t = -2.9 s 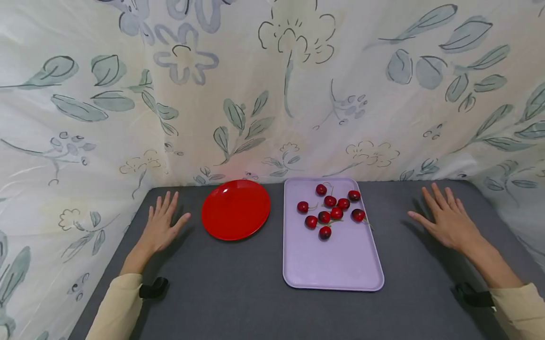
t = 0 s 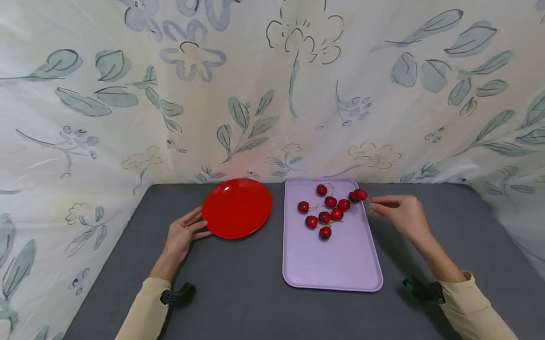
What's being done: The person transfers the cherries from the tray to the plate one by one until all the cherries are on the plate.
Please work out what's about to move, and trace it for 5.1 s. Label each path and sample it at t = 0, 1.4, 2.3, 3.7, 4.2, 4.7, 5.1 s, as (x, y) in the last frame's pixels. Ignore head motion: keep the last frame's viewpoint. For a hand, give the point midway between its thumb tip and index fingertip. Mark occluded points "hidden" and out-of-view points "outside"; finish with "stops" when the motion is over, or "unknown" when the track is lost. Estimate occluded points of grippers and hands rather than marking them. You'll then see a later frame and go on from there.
red cherry with stem: (361, 195) (263, 182) (232, 188) (228, 193) stops
right hand: (374, 205) (272, 190) (239, 194) (256, 176) (291, 166) (340, 168) (361, 177)

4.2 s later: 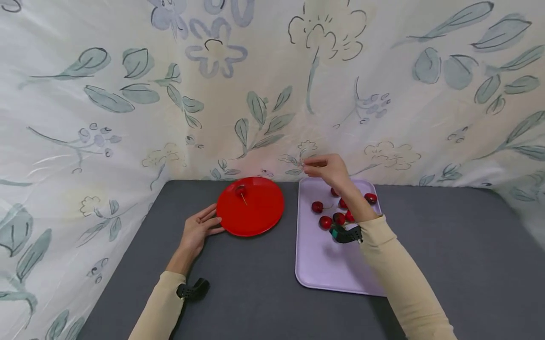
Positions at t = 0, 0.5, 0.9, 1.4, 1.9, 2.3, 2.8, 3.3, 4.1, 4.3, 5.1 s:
red cherry with stem: (370, 198) (370, 198) (370, 198) (370, 198) (364, 197) (363, 193) (338, 174) (290, 181) (242, 195) (238, 195) (233, 196)
right hand: (306, 164) (356, 167) (378, 177) (372, 182) (373, 184) (375, 181) (357, 166) (308, 173) (252, 194) (249, 194) (248, 198)

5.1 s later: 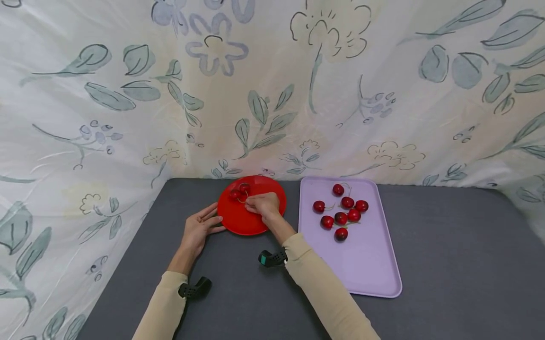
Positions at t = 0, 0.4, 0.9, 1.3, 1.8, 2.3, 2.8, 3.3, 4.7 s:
right hand: (249, 197) (250, 199) (252, 195) (264, 187) (288, 184) (318, 192) (346, 215) (349, 228) (353, 225)

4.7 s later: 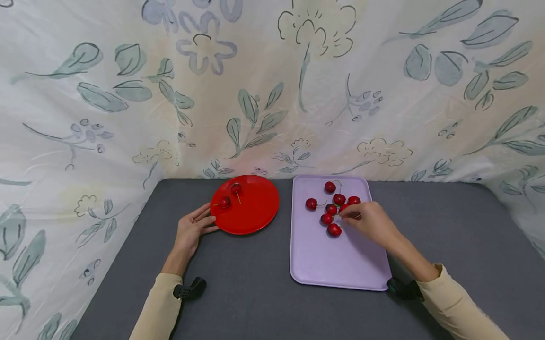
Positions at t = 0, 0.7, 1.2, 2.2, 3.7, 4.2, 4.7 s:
red cherry with stem: (326, 219) (319, 192) (293, 170) (250, 181) stops
right hand: (344, 221) (335, 198) (305, 179) (255, 183) (247, 194) (246, 192) (241, 202)

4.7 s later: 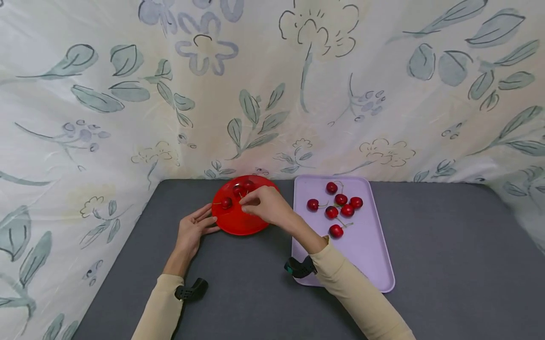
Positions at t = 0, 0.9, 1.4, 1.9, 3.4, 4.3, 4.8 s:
red cherry with stem: (336, 231) (336, 231) (336, 231) (336, 231) (303, 179) (263, 183) (257, 184)
right hand: (242, 207) (324, 214) (345, 228) (348, 229) (308, 191) (265, 190) (262, 191)

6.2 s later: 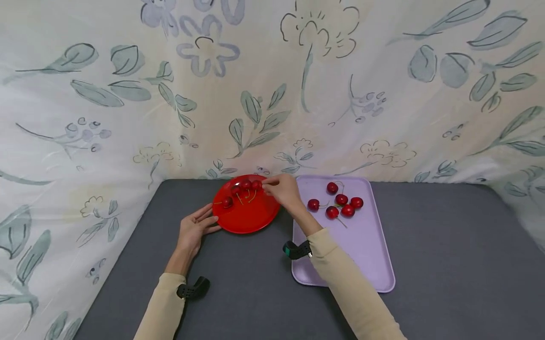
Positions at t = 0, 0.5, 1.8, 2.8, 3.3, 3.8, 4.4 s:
red cherry with stem: (332, 212) (332, 212) (330, 213) (304, 195) (277, 189) (263, 185) (261, 188)
right hand: (265, 184) (300, 184) (341, 222) (313, 205) (283, 198) (267, 191) (264, 193)

